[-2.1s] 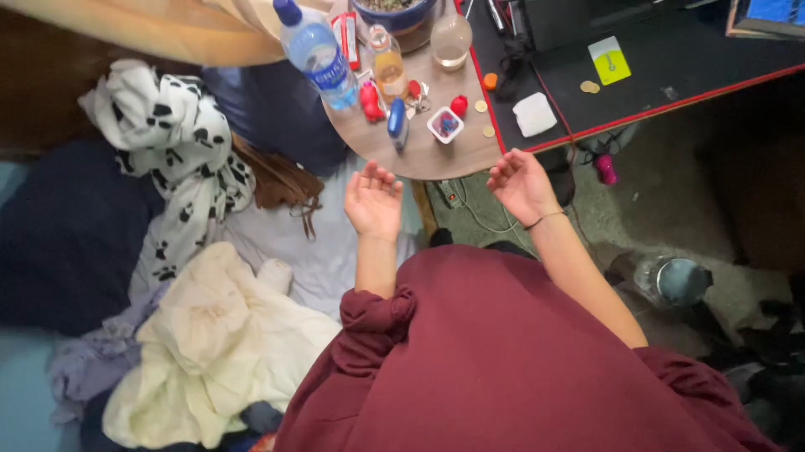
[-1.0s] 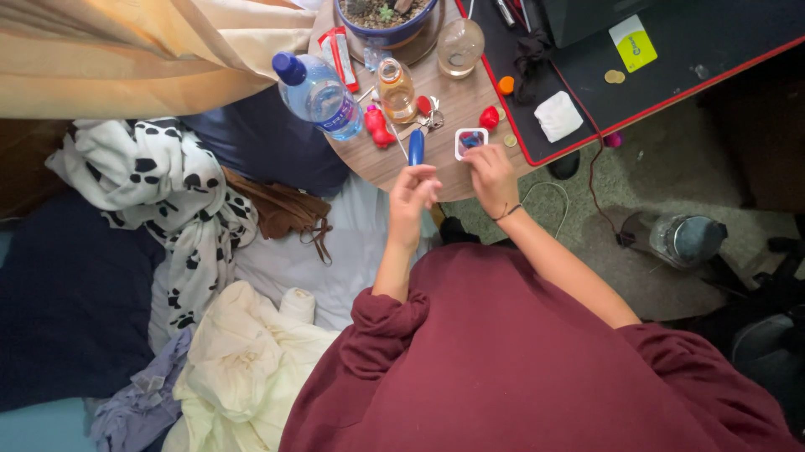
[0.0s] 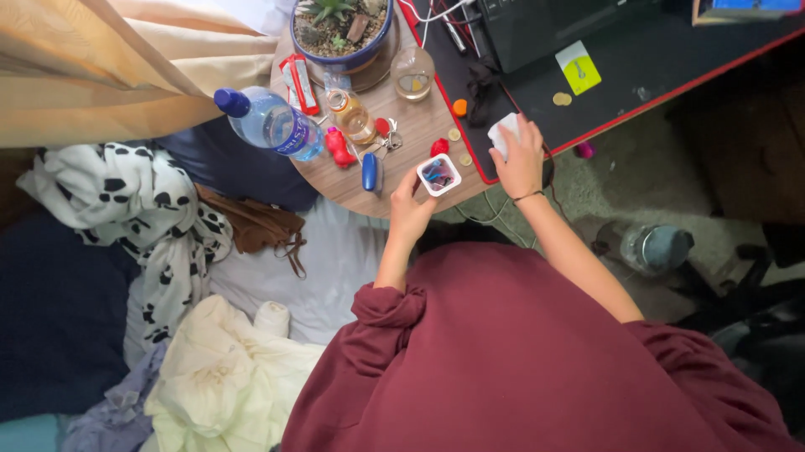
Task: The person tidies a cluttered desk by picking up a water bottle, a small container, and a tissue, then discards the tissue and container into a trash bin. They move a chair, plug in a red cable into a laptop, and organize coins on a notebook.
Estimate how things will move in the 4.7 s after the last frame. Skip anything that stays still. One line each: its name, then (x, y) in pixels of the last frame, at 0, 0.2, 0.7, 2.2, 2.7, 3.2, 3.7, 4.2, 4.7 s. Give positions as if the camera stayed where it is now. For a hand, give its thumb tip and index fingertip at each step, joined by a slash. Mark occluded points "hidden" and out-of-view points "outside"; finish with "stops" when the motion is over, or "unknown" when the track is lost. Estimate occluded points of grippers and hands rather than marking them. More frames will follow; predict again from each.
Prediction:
small red and white plastic cup: (438, 175) (439, 172) (444, 169) (471, 184) (485, 194) (446, 159) (430, 151) (446, 151) (471, 149)
white folded tissue: (506, 133) (502, 133) (497, 144) (481, 177) (495, 181) (467, 150) (452, 145) (470, 145) (494, 147)
water bottle with blue cap: (274, 124) (274, 124) (274, 124) (274, 124) (274, 124) (274, 124) (278, 131) (248, 181) (371, 159)
left hand: (445, 194)/(430, 160) (449, 192)/(431, 159) (455, 188)/(437, 156) (478, 191)/(465, 158) (483, 207)/(475, 163) (335, 185)/(328, 180) (313, 135)/(229, 128) (292, 171)/(204, 191) (412, 178)/(324, 143)
right hand: (492, 150)/(500, 128) (492, 150)/(495, 132) (491, 157)/(510, 123) (475, 174)/(478, 143) (485, 176)/(480, 165) (458, 141)/(456, 139) (443, 133)/(441, 133) (462, 135)/(460, 136) (489, 136)/(484, 141)

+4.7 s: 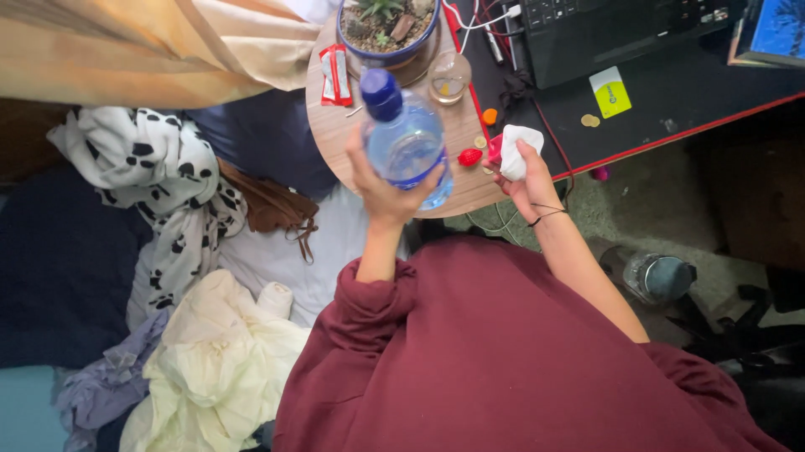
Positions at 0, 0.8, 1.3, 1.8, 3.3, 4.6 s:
small red and white plastic cup: (497, 149) (496, 149) (445, 161) (390, 126) (358, 137) (403, 152)
white folded tissue: (519, 151) (519, 149) (471, 162) (417, 123) (383, 149) (430, 161)
water bottle with blue cap: (406, 143) (466, 108) (464, 99) stops
red and white snack wrapper: (335, 75) (335, 75) (335, 75) (335, 75) (358, 130) (387, 142)
left hand: (443, 167)/(363, 123) (486, 131)/(441, 89) (398, 122)/(379, 97) (313, 114)/(304, 107) (360, 130)/(363, 116) (373, 169)/(375, 167)
right hand: (517, 138)/(510, 143) (516, 135)/(508, 139) (460, 148)/(455, 148) (406, 112)/(402, 111) (369, 143)/(364, 109) (420, 156)/(409, 133)

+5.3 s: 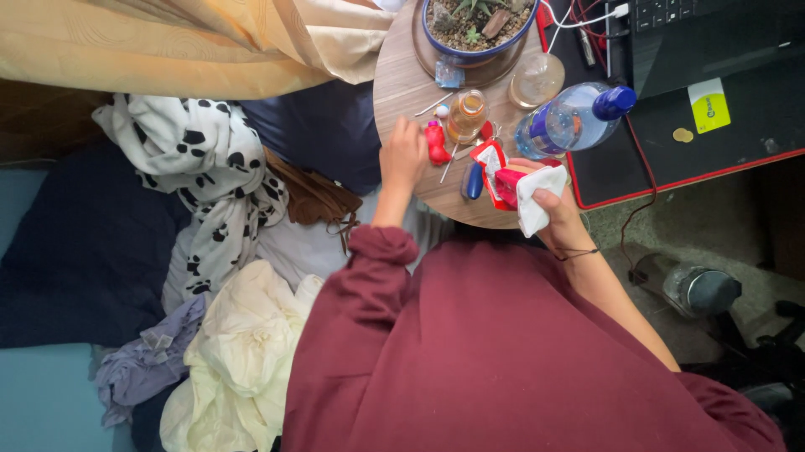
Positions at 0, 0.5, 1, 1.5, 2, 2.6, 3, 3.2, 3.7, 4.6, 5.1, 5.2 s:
small red and white plastic cup: (508, 186) (518, 187) (515, 187) (520, 191) (512, 190) (515, 179) (515, 183) (512, 183) (496, 199) (514, 188) (515, 198) (515, 198)
red and white snack wrapper: (492, 169) (502, 171) (499, 171) (504, 175) (481, 178) (498, 163) (499, 166) (496, 167) (482, 204) (493, 170) (494, 181) (494, 182)
small clear bluish wrapper: (449, 73) (449, 73) (449, 73) (422, 65) (467, 185) hidden hidden hidden hidden hidden hidden hidden
white lollipop stick: (434, 104) (434, 104) (434, 104) (434, 104) (434, 104) (434, 104) (435, 100) (411, 94) (506, 152) (510, 159) (513, 170) (513, 170)
red and pink small toy: (436, 142) (436, 142) (436, 142) (436, 142) (436, 142) (436, 142) (436, 142) (436, 142) (436, 142) (439, 142) (430, 126) (430, 125)
left hand: (421, 135)/(420, 135) (435, 85)/(440, 82) (436, 85)/(441, 80) (413, 82)/(413, 81) (466, 191)/(465, 197) (420, 125)/(416, 125) (420, 111)/(415, 109) (408, 116)/(401, 117) (482, 163)/(474, 159) (448, 164)/(430, 162) (424, 150)/(418, 151) (440, 151)/(433, 154)
right hand: (533, 192)/(511, 158) (539, 200)/(520, 167) (538, 195)/(517, 161) (545, 200)/(522, 164) (553, 195)/(508, 163) (537, 188)/(516, 153) (536, 193)/(516, 159) (534, 191)/(515, 155) (529, 202)/(502, 140) (543, 187)/(523, 164) (545, 200)/(523, 173) (543, 201)/(523, 175)

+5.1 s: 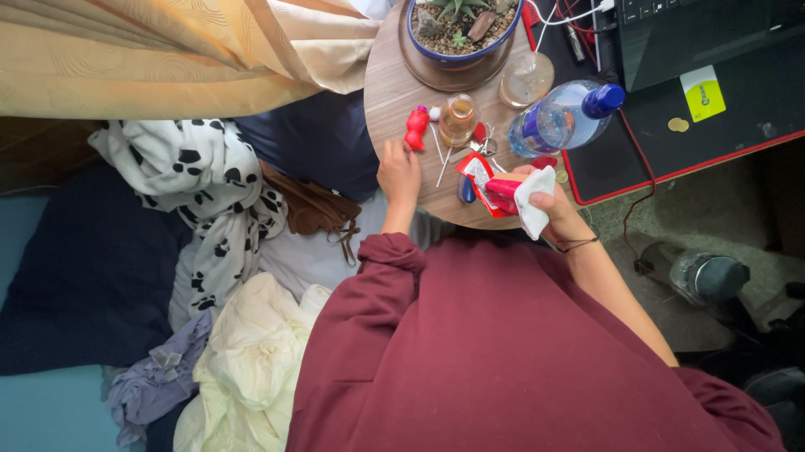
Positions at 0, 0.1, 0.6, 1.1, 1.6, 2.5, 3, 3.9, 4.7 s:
small red and white plastic cup: (502, 195) (502, 195) (506, 197) (510, 198) (514, 201) (642, 240) (784, 376) outside outside
white folded tissue: (535, 201) (535, 201) (539, 204) (542, 205) (548, 209) (672, 257) (801, 405) outside outside
red and white snack wrapper: (479, 180) (480, 180) (484, 182) (486, 183) (492, 186) (628, 217) (788, 349) outside outside
white lollipop stick: (498, 167) (499, 167) (503, 169) (505, 170) (512, 173) (705, 292) outside outside outside
white lollipop sticks: (443, 167) (443, 167) (444, 161) (443, 157) (438, 161) (573, 207) (754, 323) outside outside
left hand: (413, 152)/(407, 154) (428, 152)/(421, 155) (430, 163)/(426, 166) (435, 170)/(430, 167) (428, 173)/(425, 170) (559, 219)/(554, 214) (711, 330)/(709, 326) (797, 379)/(788, 371) outside
right hand: (530, 195)/(509, 169) (529, 196)/(509, 171) (535, 194)/(512, 171) (538, 195)/(519, 170) (545, 198)/(524, 172) (679, 247)/(652, 214) outside/(799, 366) outside outside

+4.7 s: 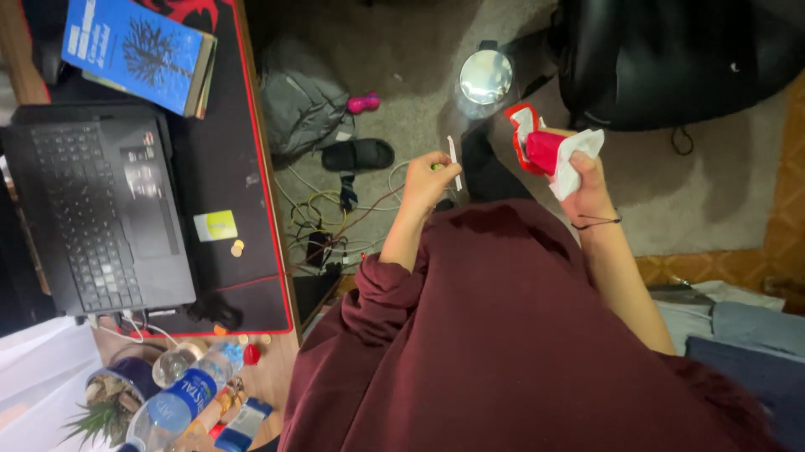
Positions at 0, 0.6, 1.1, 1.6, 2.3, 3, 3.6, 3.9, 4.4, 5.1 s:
small red and white plastic cup: (543, 151) (556, 143) (535, 117) (507, 102) (486, 85) (483, 86) hidden hidden hidden hidden
white folded tissue: (575, 161) (585, 149) (561, 121) (527, 101) (499, 83) (493, 87) hidden hidden hidden hidden
red and white snack wrapper: (523, 131) (542, 121) (524, 102) (498, 91) (480, 83) (488, 84) (494, 85) (482, 69) (476, 64) (483, 69)
white lollipop sticks: (454, 163) (479, 160) (474, 150) (480, 131) (469, 101) (456, 109) (432, 99) stops
left hand: (458, 168)/(455, 166) (489, 152)/(485, 154) (487, 136)/(480, 140) (490, 117)/(484, 122) (476, 94)/(472, 100) (485, 96)/(482, 89) (492, 99)/(483, 79) (485, 104)/(477, 87) (476, 104)/(477, 101) (474, 79)/(469, 86)
right hand: (568, 150)/(556, 138) (575, 137)/(570, 138) (549, 109)/(548, 114) (522, 91)/(516, 99) (500, 71)/(494, 81) (493, 85)/(490, 96) (494, 94)/(501, 93) (491, 85)/(490, 84) (475, 80)/(477, 77) (486, 80)/(486, 78)

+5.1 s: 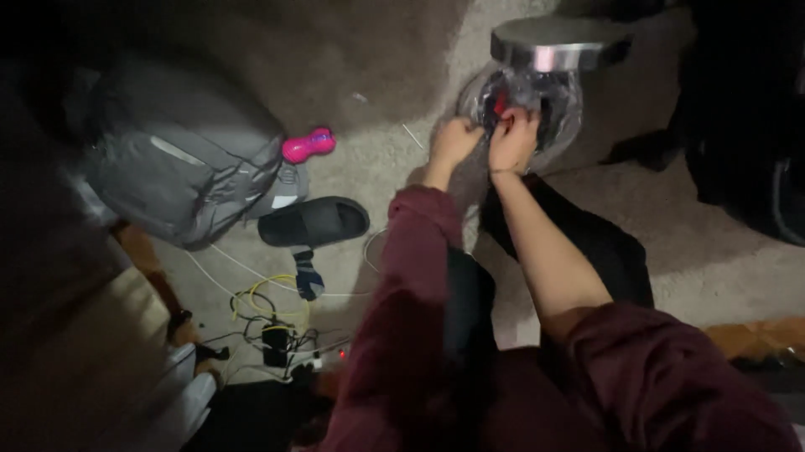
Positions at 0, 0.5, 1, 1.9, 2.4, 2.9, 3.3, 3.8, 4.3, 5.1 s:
red and white snack wrapper: (501, 103) (496, 103) (488, 111) (513, 148) (513, 148) (513, 148) (513, 148) (513, 148) (513, 148) hidden
white lollipop sticks: (413, 136) (413, 136) (413, 136) (407, 149) (451, 126) hidden hidden hidden hidden hidden
small steel pedal bin with liner: (522, 109) (522, 128) stops
left hand: (485, 126)/(476, 134) (486, 136)/(470, 136) (461, 135)/(459, 146) (414, 159)/(411, 163) (455, 144)/(460, 146) (513, 154)/(505, 130) (498, 153)/(501, 140) (505, 142)/(507, 118) (512, 143)/(512, 120) (497, 140)/(490, 132)
right hand: (506, 118)/(506, 116) (512, 113)/(500, 105) (504, 119)/(497, 116) (578, 172)/(569, 168) (632, 213)/(628, 199) (576, 163)/(570, 155) (598, 150)/(586, 147) (602, 175)/(589, 173) (543, 174)/(564, 157) (503, 134)/(504, 136)

